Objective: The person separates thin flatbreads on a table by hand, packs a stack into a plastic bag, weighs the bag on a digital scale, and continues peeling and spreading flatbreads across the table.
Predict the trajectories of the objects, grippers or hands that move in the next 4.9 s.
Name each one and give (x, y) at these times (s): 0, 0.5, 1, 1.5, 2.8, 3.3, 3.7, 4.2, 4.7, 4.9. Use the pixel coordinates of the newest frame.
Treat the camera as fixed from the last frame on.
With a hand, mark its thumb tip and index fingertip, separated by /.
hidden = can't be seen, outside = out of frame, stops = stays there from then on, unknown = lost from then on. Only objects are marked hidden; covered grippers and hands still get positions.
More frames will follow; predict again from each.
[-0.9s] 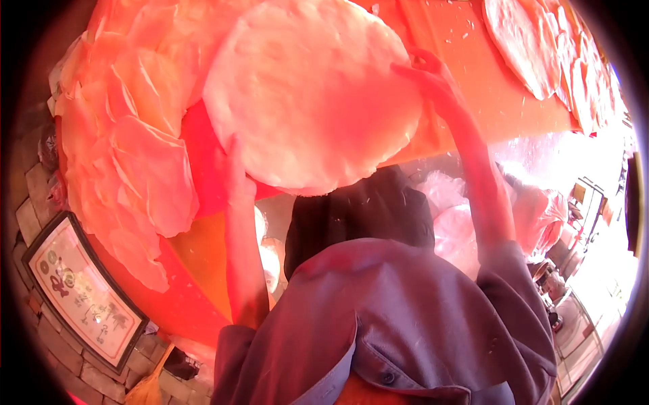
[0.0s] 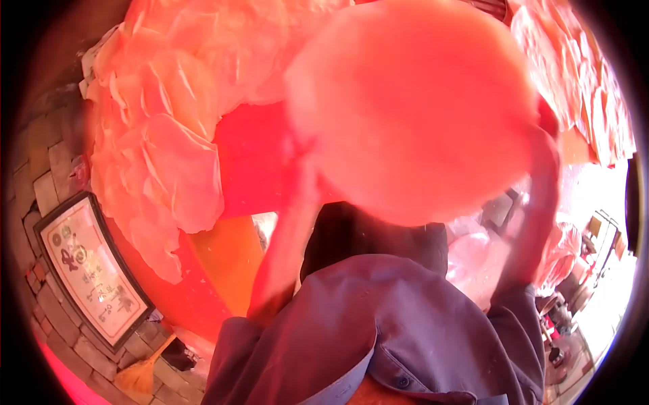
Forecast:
stack of round flatbreads: (411, 111) (463, 97) stops
thin round flatbreads: (269, 46) (228, 32) (196, 26) (233, 65) (250, 42) (255, 49) outside outside (286, 44) (269, 47)
thin round flatbread: hidden hidden hidden hidden hidden hidden (235, 47) (233, 34) (229, 115) (213, 120)
left hand: (323, 140)/(319, 129) (261, 89)/(257, 67) (215, 73)/(214, 74) (280, 145)/(296, 145) (251, 95)/(262, 84) (241, 102)/(265, 89) (246, 107)/(255, 105) (260, 76)/(263, 74) (292, 124)/(290, 113) (286, 131)/(287, 121)
right hand: (516, 115)/(521, 92) (539, 109)/(552, 101) (303, 32)/(302, 42) (306, 29)/(310, 30) (278, 54)/(277, 52) (277, 111)/(274, 90) outside unknown

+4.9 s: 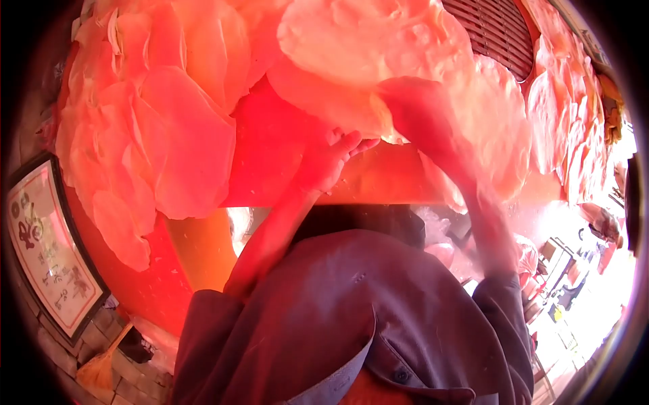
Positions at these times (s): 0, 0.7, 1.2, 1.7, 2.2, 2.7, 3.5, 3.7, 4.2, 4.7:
stack of round flatbreads: (487, 130) (487, 130) (487, 130) (487, 130) (487, 130) (482, 131) (475, 135) (475, 136) (476, 135) (466, 136)
thin round flatbreads: (373, 38) (400, 60) (444, 74) (408, 58) (376, 107) (518, 182) hidden hidden hidden hidden
left hand: (354, 130)/(357, 120) (350, 139)/(353, 128) (337, 150)/(340, 135) (322, 171)/(322, 158) (319, 184)/(319, 176) (354, 114)/(349, 90) (448, 117)/(434, 100) (441, 112)/(428, 95) (455, 112)/(447, 103) (446, 118)/(434, 105)
right hand: (392, 101)/(390, 101) (357, 135)/(356, 121) (392, 120)/(400, 110) (357, 145)/(365, 145) (310, 174)/(332, 157) (565, 196)/(561, 175) (519, 186)/(513, 192) (526, 178)/(528, 184) (533, 153)/(539, 153) (516, 165)/(519, 175)

